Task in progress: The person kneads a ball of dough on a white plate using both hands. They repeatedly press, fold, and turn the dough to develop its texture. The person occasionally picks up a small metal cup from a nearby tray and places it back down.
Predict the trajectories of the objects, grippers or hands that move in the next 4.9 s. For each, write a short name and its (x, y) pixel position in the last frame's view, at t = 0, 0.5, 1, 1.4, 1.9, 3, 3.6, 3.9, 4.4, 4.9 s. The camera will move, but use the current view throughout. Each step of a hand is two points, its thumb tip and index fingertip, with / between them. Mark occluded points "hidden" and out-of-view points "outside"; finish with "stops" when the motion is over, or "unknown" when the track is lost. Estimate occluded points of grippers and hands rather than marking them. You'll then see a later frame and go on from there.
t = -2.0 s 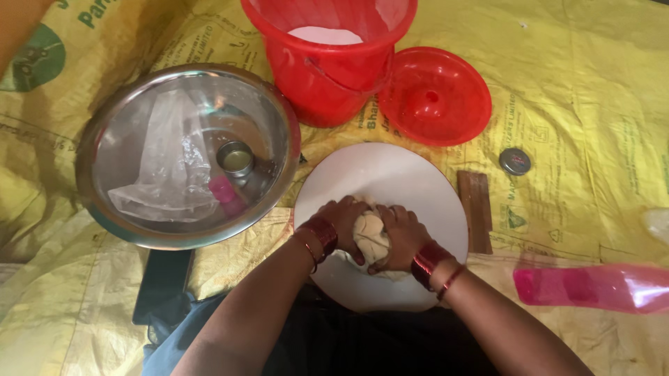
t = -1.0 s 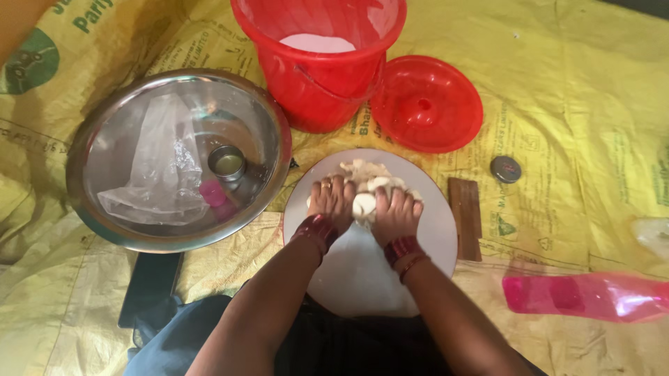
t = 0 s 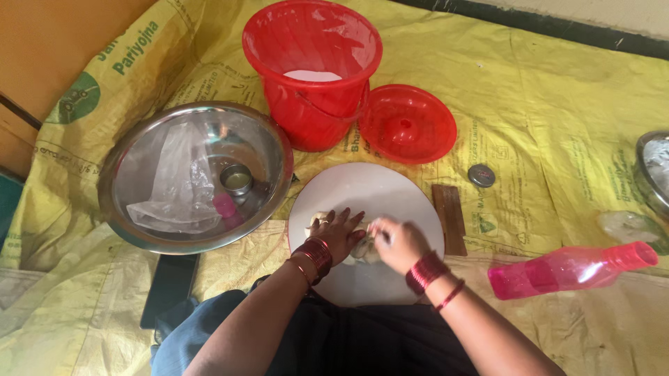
ball of pale dough: (355, 239) (351, 232) (375, 219) (364, 232) (361, 231) (358, 220) (356, 242) (357, 251) (362, 218) (363, 213)
left hand: (363, 235)/(361, 213) (359, 263)/(364, 218) (370, 201)/(364, 187) (359, 235)/(363, 203) (358, 262)/(369, 218) (345, 247)/(360, 215) (353, 260)/(343, 201) (350, 280)/(354, 220) (353, 226)/(353, 193) (343, 213)/(344, 191)
right hand: (378, 236)/(374, 236) (362, 251)/(367, 221) (373, 193)/(374, 186) (367, 224)/(375, 208) (366, 258)/(375, 221) (373, 260)/(370, 216) (361, 247)/(370, 219) (356, 280)/(363, 228) (366, 222)/(368, 191) (367, 221)/(370, 190)

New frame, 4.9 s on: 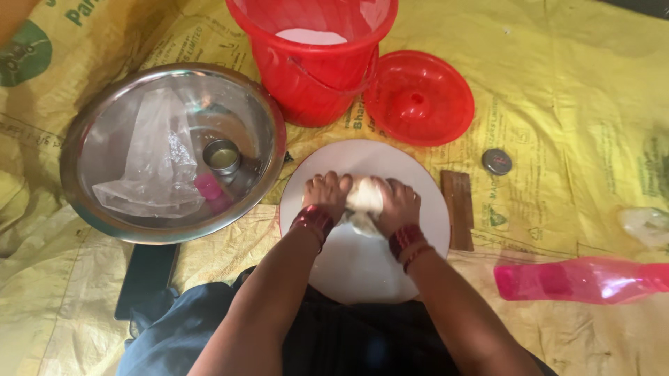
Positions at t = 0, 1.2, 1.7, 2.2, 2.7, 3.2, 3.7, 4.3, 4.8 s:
ball of pale dough: (364, 202) (370, 224) (368, 216) (365, 238) (374, 200) (370, 204) (375, 238) (367, 244) (371, 216)
left hand: (342, 199)/(344, 176) (362, 206)/(369, 192) (357, 198)/(365, 185) (363, 266)/(371, 215) (370, 204)/(361, 180) (365, 203)/(359, 175) (363, 249)/(366, 225) (360, 261)/(366, 227) (369, 211)/(374, 192)
right hand: (368, 210)/(373, 177) (373, 226)/(378, 193) (371, 210)/(376, 178) (368, 276)/(379, 217) (378, 203)/(379, 177) (374, 209)/(380, 180) (395, 261)/(397, 237) (376, 278)/(380, 221) (380, 215)/(383, 191)

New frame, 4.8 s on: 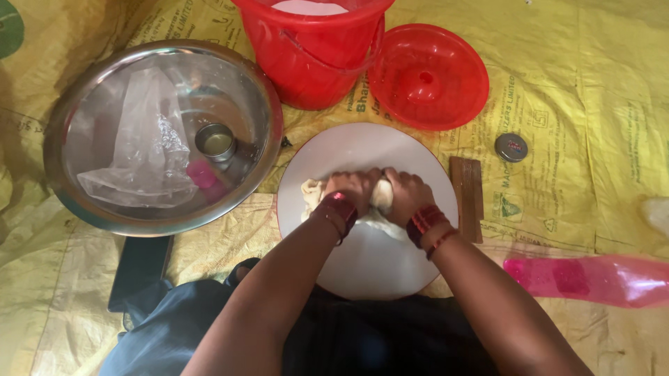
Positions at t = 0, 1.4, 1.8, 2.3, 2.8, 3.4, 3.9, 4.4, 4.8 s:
ball of pale dough: (371, 202) (368, 249) (371, 239) (370, 241) (370, 196) (372, 229) (368, 237) (368, 238) (378, 206)
left hand: (370, 197)/(375, 176) (357, 234)/(358, 221) (354, 225)/(322, 184) (365, 262)/(370, 215) (372, 184)/(353, 174) (360, 236)/(361, 198) (356, 250)/(344, 182) (358, 251)/(375, 206) (364, 209)/(365, 177)
right hand: (381, 201)/(384, 175) (398, 244)/(393, 234) (396, 245)/(412, 209) (367, 273)/(371, 212) (377, 171)/(391, 170) (378, 257)/(395, 218) (385, 274)/(388, 203) (368, 262)/(383, 208) (379, 208)/(392, 178)

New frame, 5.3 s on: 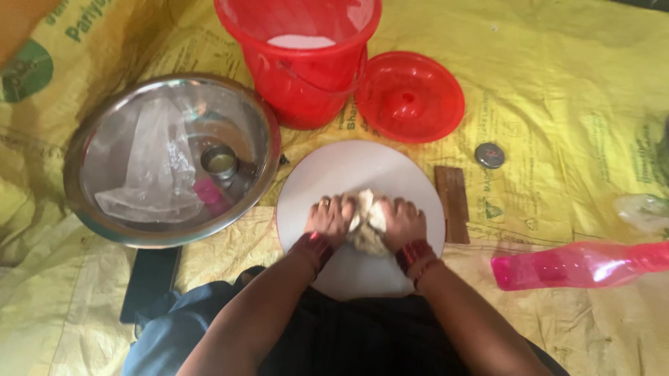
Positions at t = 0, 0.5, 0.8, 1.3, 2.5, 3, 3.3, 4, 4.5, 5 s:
ball of pale dough: (366, 220) (362, 254) (370, 192) (359, 233) (370, 174) (384, 184) (380, 209) (370, 236) (364, 233) (372, 204)
left hand: (343, 217)/(349, 198) (340, 259)/(348, 229) (342, 206)/(353, 186) (337, 230)/(332, 194) (351, 180)/(342, 164) (356, 180)/(357, 168) (356, 213)/(361, 187) (356, 259)/(345, 209) (349, 243)/(360, 209) (355, 195)/(355, 171)
right hand: (372, 223)/(383, 199) (372, 265)/(378, 230) (393, 218)/(399, 191) (386, 219)/(400, 198) (377, 170)/(375, 161) (397, 183)/(396, 161) (396, 220)/(404, 196) (372, 265)/(388, 203) (370, 258)/(381, 213) (384, 205)/(391, 182)

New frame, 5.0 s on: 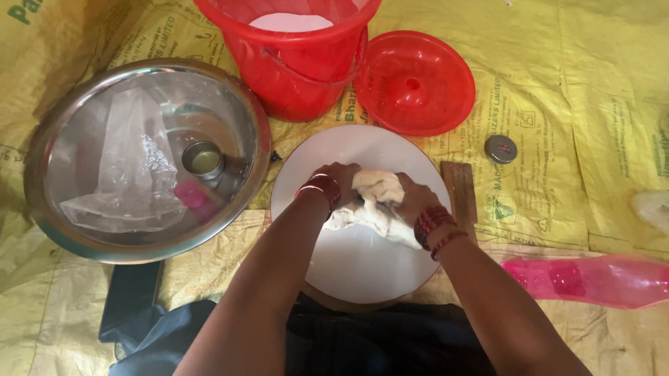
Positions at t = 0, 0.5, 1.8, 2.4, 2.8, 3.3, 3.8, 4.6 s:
ball of pale dough: (376, 206) (371, 221) (409, 173) (387, 154) (377, 205) (375, 248) (372, 244) (372, 219)
left hand: (358, 196)/(358, 169) (344, 217)/(348, 203) (379, 187)/(383, 154) (366, 158)/(373, 147) (350, 223)/(364, 207) (350, 255)/(351, 235) (348, 280)/(365, 202) (360, 226)/(368, 197)
right hand: (389, 205)/(398, 178) (377, 233)/(392, 203) (432, 184)/(434, 142) (414, 173)/(412, 147) (398, 249)/(398, 215) (398, 242)/(411, 220) (362, 268)/(377, 216) (376, 234)/(378, 205)

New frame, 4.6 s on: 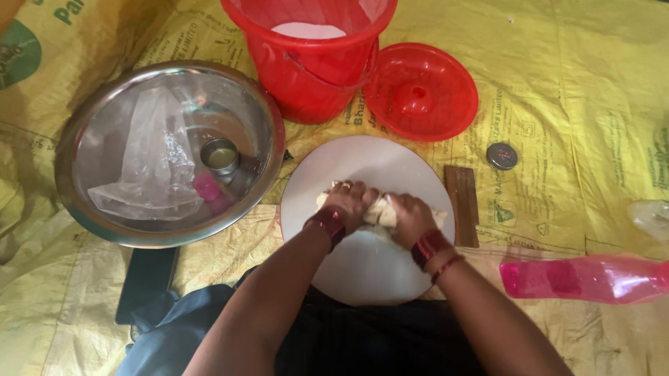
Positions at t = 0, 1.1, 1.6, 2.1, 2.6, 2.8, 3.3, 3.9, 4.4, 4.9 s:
ball of pale dough: (379, 210) (381, 230) (380, 232) (375, 231) (378, 235) (379, 233) (369, 225) (381, 238) (372, 232) (357, 243)
left hand: (368, 217)/(375, 190) (364, 274)/(365, 222) (349, 216)/(322, 186) (368, 255)/(351, 192) (374, 232)/(367, 202) (374, 216)/(359, 194) (360, 210)/(342, 192) (330, 189)/(318, 173) (294, 184)/(299, 173) (258, 186)/(251, 167)
right hand: (382, 224)/(385, 198) (372, 292)/(386, 229) (427, 222)/(434, 208) (384, 268)/(394, 206) (371, 246)/(388, 207) (379, 226)/(395, 207) (377, 211)/(397, 200) (388, 230)/(400, 205) (348, 251)/(345, 241) (384, 191)/(401, 153)

